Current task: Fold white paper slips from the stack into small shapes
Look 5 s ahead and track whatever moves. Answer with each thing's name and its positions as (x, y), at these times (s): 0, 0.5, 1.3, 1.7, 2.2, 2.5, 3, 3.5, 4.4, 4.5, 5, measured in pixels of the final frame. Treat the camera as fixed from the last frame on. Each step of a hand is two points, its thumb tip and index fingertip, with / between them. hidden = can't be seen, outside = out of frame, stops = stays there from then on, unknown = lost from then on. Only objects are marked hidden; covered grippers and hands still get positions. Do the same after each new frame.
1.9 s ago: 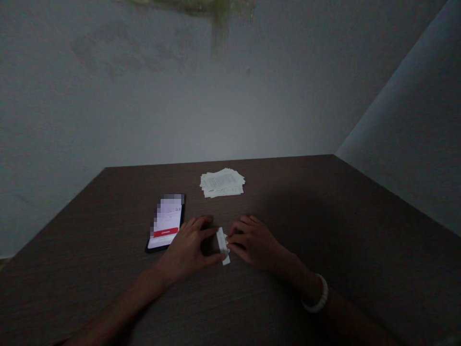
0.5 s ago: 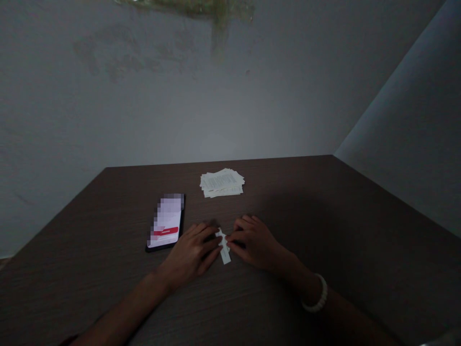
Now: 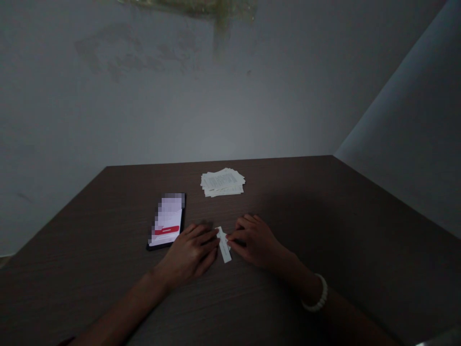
folded white paper slip: (225, 244) (224, 244) (225, 242) (225, 243) (225, 243) (225, 244) (225, 242) (223, 237) (225, 232) stops
left hand: (215, 250)/(223, 244) (213, 246)/(222, 239) (205, 243)/(219, 240) (207, 244)/(222, 236) (208, 244)/(220, 235) (207, 243)/(219, 231) (206, 242)/(218, 228) (222, 254)/(220, 244) (211, 241)/(223, 239) (211, 242)/(224, 240) (218, 249)/(225, 239)
right hand: (230, 243)/(228, 242) (228, 240)/(230, 243) (223, 247)/(227, 240) (225, 261)/(227, 240) (226, 262)/(228, 240) (226, 269)/(227, 239) (227, 277)/(226, 239) (232, 252)/(228, 239) (234, 248)/(232, 244) stops

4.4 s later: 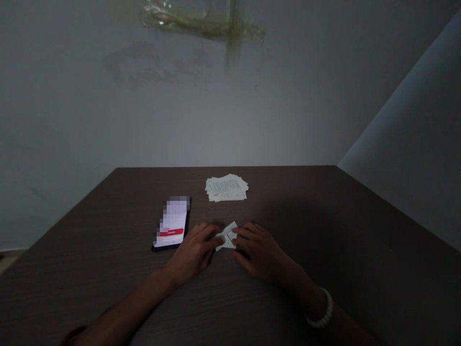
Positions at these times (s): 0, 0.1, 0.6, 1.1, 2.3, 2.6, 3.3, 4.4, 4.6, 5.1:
left hand: (214, 245)/(226, 244) (214, 246)/(227, 245) (220, 253)/(228, 244) (219, 249)/(225, 246) (219, 242)/(222, 246) (218, 242)/(220, 246) (213, 255)/(221, 251) (211, 254)/(219, 250) (211, 255)/(220, 249) (212, 253)/(217, 251)
right hand: (236, 254)/(235, 250) (237, 254)/(235, 249) (236, 253)/(234, 244) (236, 249)/(232, 246) (237, 253)/(224, 253) (236, 252)/(223, 252) (237, 252)/(223, 250) (238, 254)/(224, 251) (240, 253)/(229, 244) (244, 237)/(236, 228)

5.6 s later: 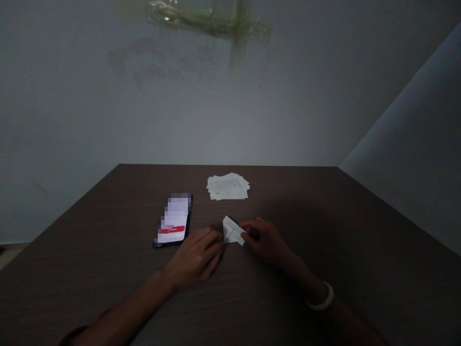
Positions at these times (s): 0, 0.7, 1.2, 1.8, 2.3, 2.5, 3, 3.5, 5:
left hand: (220, 252)/(226, 250) (234, 251)/(237, 245) (236, 247)/(241, 249) (235, 244)/(238, 248) (235, 243)/(238, 246) (234, 244)/(238, 247) (231, 247)/(240, 251) (230, 250)/(239, 250) (232, 252)/(243, 250)
right hand: (245, 235)/(239, 228) (239, 238)/(235, 229) (245, 240)/(239, 233) (245, 240)/(238, 235) (249, 246)/(240, 245) (250, 255)/(241, 253) (249, 251)/(242, 245) (249, 249)/(241, 242) (249, 250)/(240, 241)

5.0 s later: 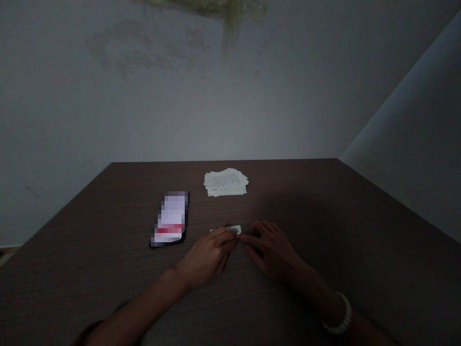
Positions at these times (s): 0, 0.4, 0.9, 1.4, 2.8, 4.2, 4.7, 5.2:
left hand: (231, 249)/(242, 246) (228, 251)/(242, 248) (210, 238)/(223, 223) (217, 236)/(225, 227) (226, 233)/(228, 237) (214, 240)/(225, 237) (220, 233)/(223, 237) (215, 236)/(223, 239)
right hand: (249, 246)/(239, 238) (249, 246)/(241, 235) (247, 234)/(242, 221) (240, 235)/(234, 220) (240, 232)/(238, 233) (241, 237)/(240, 236) stops

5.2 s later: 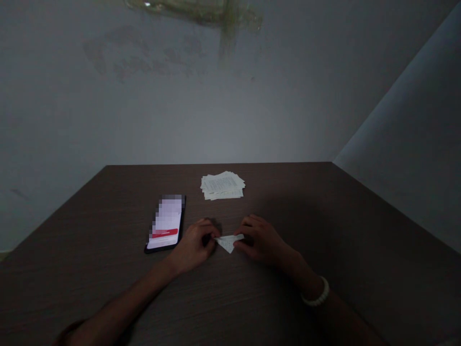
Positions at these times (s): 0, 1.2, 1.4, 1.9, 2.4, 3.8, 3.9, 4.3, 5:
left hand: (212, 240)/(220, 243) (217, 238)/(220, 244) (216, 242)/(221, 245) (221, 247)/(219, 251) (221, 244)/(224, 240) (219, 248)/(223, 249) (219, 246)/(223, 248) (219, 242)/(223, 240) (219, 242)/(223, 239)
right hand: (236, 244)/(235, 237) (238, 240)/(238, 243) (240, 240)/(241, 245) (236, 242)/(238, 243) (236, 243)/(238, 241) (240, 241)/(246, 245) (238, 241)/(244, 244) (235, 240)/(229, 225) (234, 243)/(232, 232)

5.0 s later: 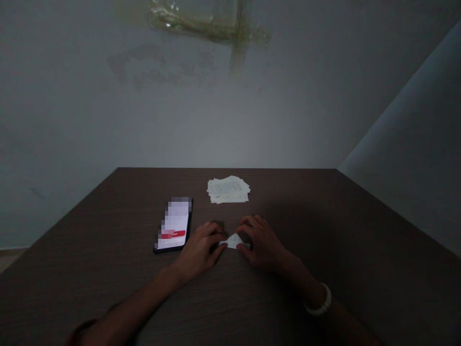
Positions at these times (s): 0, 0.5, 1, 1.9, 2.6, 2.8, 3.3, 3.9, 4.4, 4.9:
left hand: (225, 245)/(229, 242) (224, 245)/(228, 239) (223, 243)/(223, 248) (221, 246)/(221, 249) (221, 247)/(222, 255) (222, 247)/(225, 251) (224, 246)/(224, 256) (220, 255)/(224, 255) (217, 250)/(220, 253) (219, 254)/(217, 260)
right hand: (240, 247)/(238, 235) (242, 246)/(240, 236) (240, 247)/(240, 238) (237, 250)/(229, 249) (236, 249)/(228, 249) (236, 250)/(230, 250) (237, 249)/(229, 249) (235, 249)/(228, 247) (236, 250)/(224, 246) (237, 251)/(227, 249)

